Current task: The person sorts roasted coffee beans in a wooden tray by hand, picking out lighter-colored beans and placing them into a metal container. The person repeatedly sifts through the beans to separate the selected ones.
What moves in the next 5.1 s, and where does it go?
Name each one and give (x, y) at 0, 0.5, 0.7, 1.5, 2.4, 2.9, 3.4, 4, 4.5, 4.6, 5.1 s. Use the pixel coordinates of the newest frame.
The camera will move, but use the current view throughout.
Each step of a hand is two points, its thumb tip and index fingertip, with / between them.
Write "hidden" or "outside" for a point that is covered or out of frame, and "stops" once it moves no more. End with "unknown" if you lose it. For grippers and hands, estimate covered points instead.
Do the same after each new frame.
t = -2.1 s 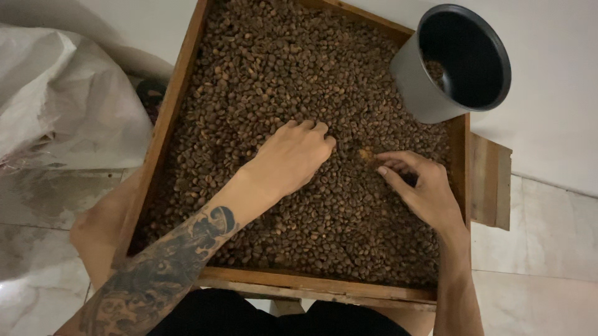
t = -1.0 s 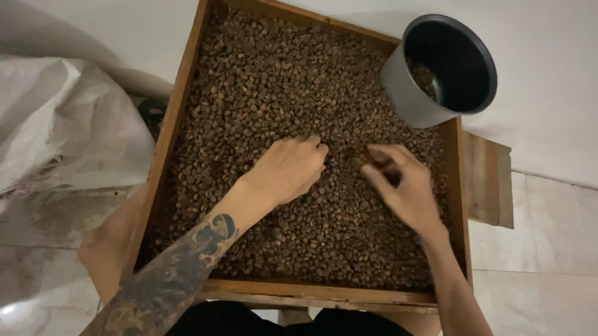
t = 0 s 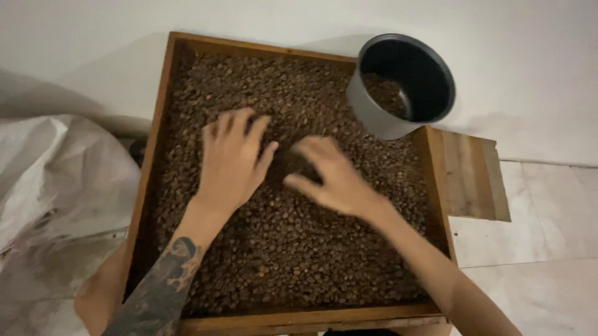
pile of roasted coffee beans: (285, 182) (295, 184) (294, 181) (295, 181) (296, 181) (300, 184) stops
left hand: (274, 145)/(265, 123) (317, 188)/(303, 150) (337, 214)/(337, 184) (286, 170)/(277, 163) (254, 134)/(253, 126) (236, 123)/(234, 115) (241, 131)/(238, 120) (251, 136)/(250, 122) (284, 175)/(287, 168) (310, 225)/(311, 212) (270, 164)/(267, 162)
right hand: (285, 180)/(290, 153) (345, 238)/(339, 238) (396, 173)/(399, 159) (343, 282)/(325, 221) (313, 260)/(295, 224) (251, 181)/(261, 164) (341, 201)/(338, 165) (322, 247)/(317, 223) (333, 224)/(331, 224) (353, 202)/(349, 204) (357, 203)/(352, 194)

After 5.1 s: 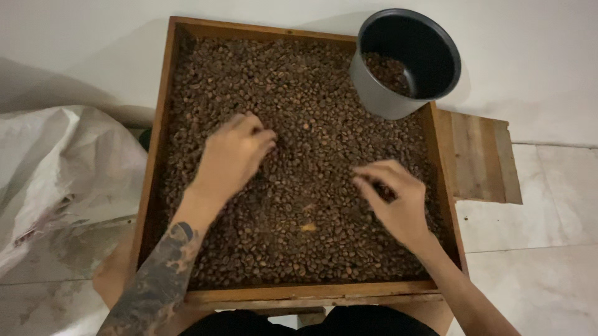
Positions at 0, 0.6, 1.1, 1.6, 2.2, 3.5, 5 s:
left hand: (271, 142)/(269, 141) (245, 121)/(240, 107) (268, 145)/(270, 135) (264, 142)/(265, 134) (261, 139)/(264, 130) (257, 140)/(259, 130) (340, 236)/(346, 198)
right hand: (357, 178)/(353, 169) (267, 156)/(269, 151) (308, 182)/(307, 184) (294, 215)/(295, 218) (312, 191)/(299, 198) (263, 245)/(261, 240) (387, 126)/(378, 132)

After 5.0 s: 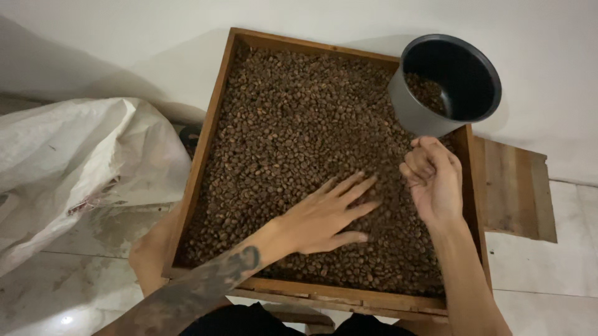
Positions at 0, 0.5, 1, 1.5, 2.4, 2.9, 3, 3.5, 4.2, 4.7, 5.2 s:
pile of roasted coffee beans: (327, 173) (333, 172) (335, 173) (333, 168) (331, 171) (329, 171) (328, 167) (333, 167) (330, 172) (340, 171) (343, 168)
left hand: (368, 239)/(376, 205) (310, 165)/(312, 143) (344, 132)/(328, 102) (351, 199)/(359, 187) (296, 74)/(299, 68) (303, 68)/(302, 70) (318, 71)/(319, 70) (383, 162)/(387, 142) (351, 160)/(347, 138) (316, 117)/(311, 96) (311, 119)/(311, 96)
right hand: (423, 141)/(413, 146) (415, 145)/(405, 147) (406, 145)/(395, 150) (410, 144)/(398, 149) (405, 143)/(394, 149) (408, 142)/(394, 146) (409, 142)/(393, 146) (491, 131)/(482, 132) (502, 158)/(475, 155) (367, 154)/(380, 128) (341, 254)/(329, 220)

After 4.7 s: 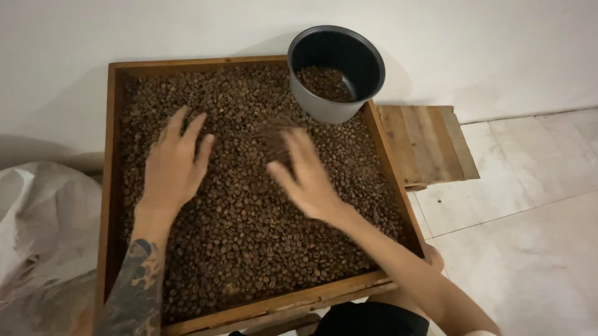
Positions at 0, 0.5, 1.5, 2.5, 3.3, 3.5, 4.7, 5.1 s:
left hand: (212, 137)/(203, 117) (208, 140)/(202, 117) (313, 223)/(317, 209) (310, 252)/(312, 221) (228, 146)/(223, 139) (227, 148)/(222, 141) (243, 160)/(242, 149) (292, 228)/(282, 205)
right hand: (267, 161)/(279, 130) (272, 264)/(251, 235) (336, 170)/(318, 165) (337, 195)/(334, 183) (260, 211)/(257, 199) (262, 186)/(262, 176) (297, 262)/(312, 266) (348, 203)/(345, 206)

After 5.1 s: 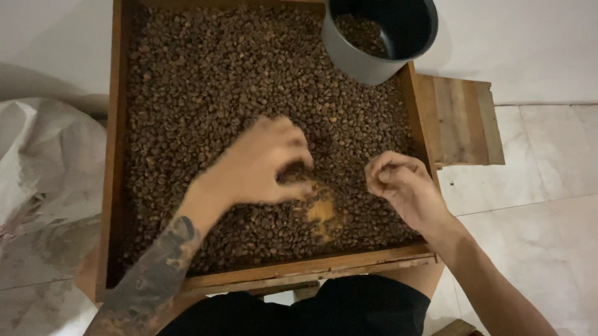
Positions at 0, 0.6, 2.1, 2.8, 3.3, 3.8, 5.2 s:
left hand: (314, 196)/(304, 170) (291, 158)/(290, 153) (258, 114)/(257, 103) (248, 111)/(247, 97) (241, 108)/(242, 95) (237, 108)/(238, 93) (242, 102)/(240, 93)
right hand: (378, 175)/(374, 179) (337, 221)/(334, 223) (240, 208)/(264, 196) (278, 218)/(274, 215) (261, 218)/(257, 218) (257, 224)/(252, 231) (350, 160)/(342, 164)

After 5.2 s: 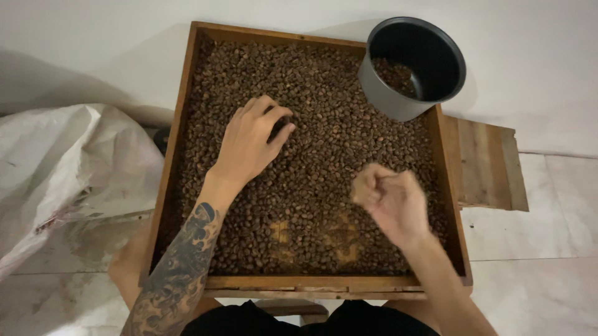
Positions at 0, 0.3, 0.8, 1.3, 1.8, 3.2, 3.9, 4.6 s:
left hand: (291, 125)/(289, 117) (294, 128)/(292, 118) (290, 129)/(288, 119) (297, 123)/(291, 111) (300, 124)/(293, 109) (281, 99)/(277, 89) (285, 110)/(280, 97) (305, 153)/(308, 127)
right hand: (382, 183)/(373, 186) (342, 180)/(337, 177) (334, 167)/(324, 164) (504, 50)/(499, 43) (395, 130)/(385, 117) (312, 100)/(297, 100) (342, 222)/(331, 192) (322, 117)/(313, 111)

